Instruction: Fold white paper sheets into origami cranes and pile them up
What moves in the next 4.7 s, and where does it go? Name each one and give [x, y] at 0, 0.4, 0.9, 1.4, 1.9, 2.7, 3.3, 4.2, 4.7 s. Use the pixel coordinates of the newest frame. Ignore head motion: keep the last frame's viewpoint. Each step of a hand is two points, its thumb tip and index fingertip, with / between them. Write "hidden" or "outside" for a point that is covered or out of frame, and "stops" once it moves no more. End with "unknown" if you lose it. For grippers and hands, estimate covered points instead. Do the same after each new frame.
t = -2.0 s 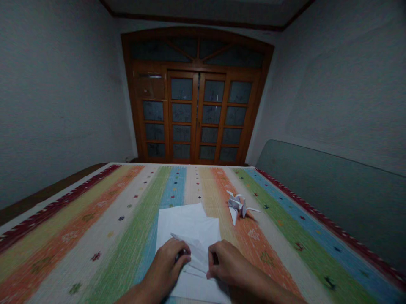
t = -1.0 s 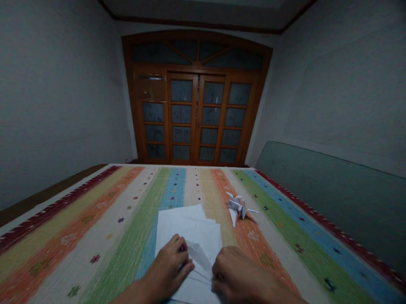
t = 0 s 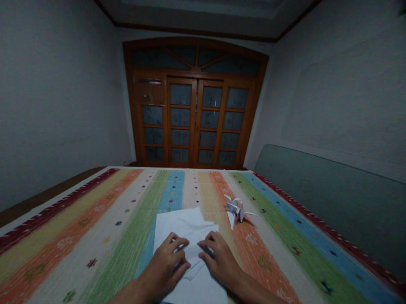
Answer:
left hand: [184, 263]/[187, 267] [183, 258]/[190, 262] [183, 257]/[189, 256] [183, 254]/[192, 253] [181, 267]/[189, 257] [181, 279]/[194, 265] [184, 268]/[193, 265] [181, 251]/[184, 252] [181, 261]/[183, 256]
right hand: [202, 255]/[197, 247] [203, 253]/[198, 249] [203, 252]/[198, 252] [204, 258]/[196, 259] [203, 265]/[192, 261] [200, 267]/[192, 260] [199, 262]/[194, 261] [202, 256]/[198, 257] [200, 263]/[196, 258]

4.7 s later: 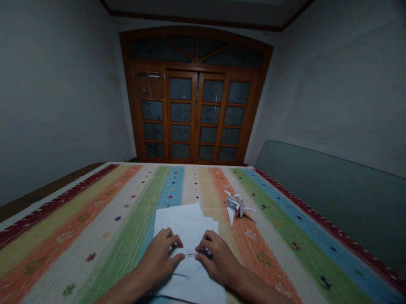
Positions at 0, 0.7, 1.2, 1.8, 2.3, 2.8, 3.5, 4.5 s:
partly folded white paper crane: [189, 263] [190, 256] [190, 250] [191, 247] [194, 246] [190, 251] stops
left hand: [180, 256]/[182, 251] [180, 253]/[186, 251] [178, 248]/[185, 250] [183, 252]/[184, 253] [178, 260]/[182, 260] [180, 259]/[180, 266] [184, 252]/[187, 259] [180, 249]/[192, 246]
right hand: [199, 258]/[195, 253] [200, 255]/[193, 245] [204, 251]/[195, 249] [205, 251]/[203, 258] [209, 253]/[203, 261] [208, 272]/[197, 267] [202, 258]/[197, 261] [202, 249]/[197, 246]

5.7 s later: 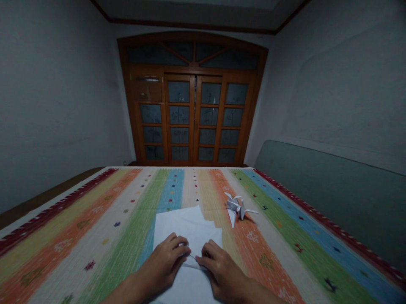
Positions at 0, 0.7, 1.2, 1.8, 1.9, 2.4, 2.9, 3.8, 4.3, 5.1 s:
left hand: [182, 257]/[193, 256] [183, 255]/[191, 256] [182, 256]/[191, 256] [184, 255]/[191, 256] [184, 255]/[191, 256] [182, 258]/[192, 258] [180, 262]/[199, 255] [184, 255]/[193, 257] [181, 255]/[190, 253] [180, 256]/[183, 261]
right hand: [207, 272]/[195, 267] [214, 277]/[203, 275] [217, 277]/[207, 275] [213, 272]/[208, 272] [214, 271]/[210, 272] [205, 271]/[203, 262] [207, 265]/[203, 267] [207, 263]/[208, 265] [204, 264]/[201, 259] [201, 268]/[196, 272]

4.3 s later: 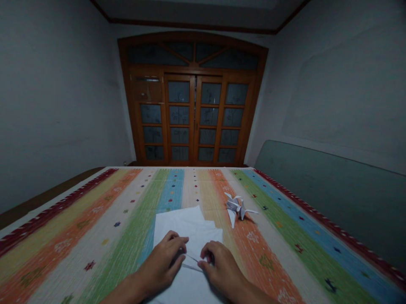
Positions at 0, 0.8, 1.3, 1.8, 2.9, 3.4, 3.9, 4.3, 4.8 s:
partly folded white paper crane: [192, 260] [188, 262] [188, 265] [188, 263] [190, 263] [194, 241] [191, 248] [190, 248] [184, 242]
left hand: [181, 256]/[189, 253] [180, 257]/[183, 261] [179, 265]/[183, 272] [179, 263]/[184, 266] [188, 262]/[194, 264] [189, 247]/[175, 224] [192, 247]/[188, 231] [190, 246]/[188, 241] [186, 243]/[183, 237]
right hand: [203, 264]/[201, 259] [201, 269]/[195, 273] [201, 278]/[195, 276] [196, 274]/[195, 274] [195, 273]/[190, 264] [196, 245]/[197, 256] [190, 249]/[194, 262] [190, 249]/[192, 253] [181, 242]/[189, 251]

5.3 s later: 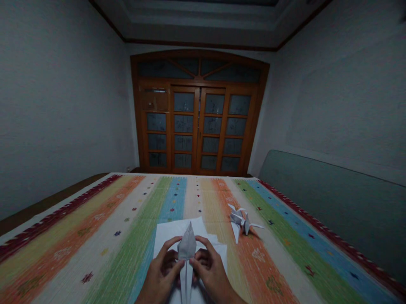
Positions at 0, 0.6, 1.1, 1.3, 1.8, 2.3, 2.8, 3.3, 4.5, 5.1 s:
left hand: [186, 257]/[182, 240] [185, 261]/[184, 254] [185, 262]/[185, 260] [185, 263]/[186, 255] [180, 271]/[185, 273] [185, 264]/[187, 257] [185, 259]/[181, 249] [185, 258]/[180, 251] [189, 259]/[182, 262] [189, 261]/[186, 256]
right hand: [188, 259]/[190, 240] [189, 259]/[187, 258] [190, 260]/[189, 256] [190, 260]/[189, 251] [194, 270]/[188, 270] [188, 263]/[187, 261] [188, 260]/[192, 247] [188, 259]/[189, 253] stops

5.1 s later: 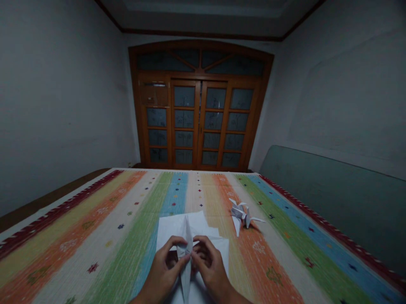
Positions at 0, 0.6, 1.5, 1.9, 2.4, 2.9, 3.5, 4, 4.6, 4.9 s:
partly folded white paper crane: [187, 254] [188, 254] [190, 256] [190, 257] [190, 257] [190, 255] [189, 256] [186, 254] [189, 260] [189, 263]
left hand: [192, 254]/[188, 249] [182, 252]/[181, 226] [188, 252]/[188, 253] [185, 256]/[182, 268] [185, 253]/[181, 250] [181, 248]/[183, 249] [180, 249]/[184, 256] [185, 253]/[182, 243] [186, 260]/[185, 265] [187, 268]/[191, 264]
right hand: [189, 254]/[190, 243] [192, 250]/[192, 245] [193, 253]/[193, 240] [194, 254]/[195, 256] [193, 255]/[199, 251] [193, 249]/[199, 246] [193, 249]/[198, 246] [199, 247]/[194, 242] [190, 261]/[191, 249] [188, 263]/[183, 258]

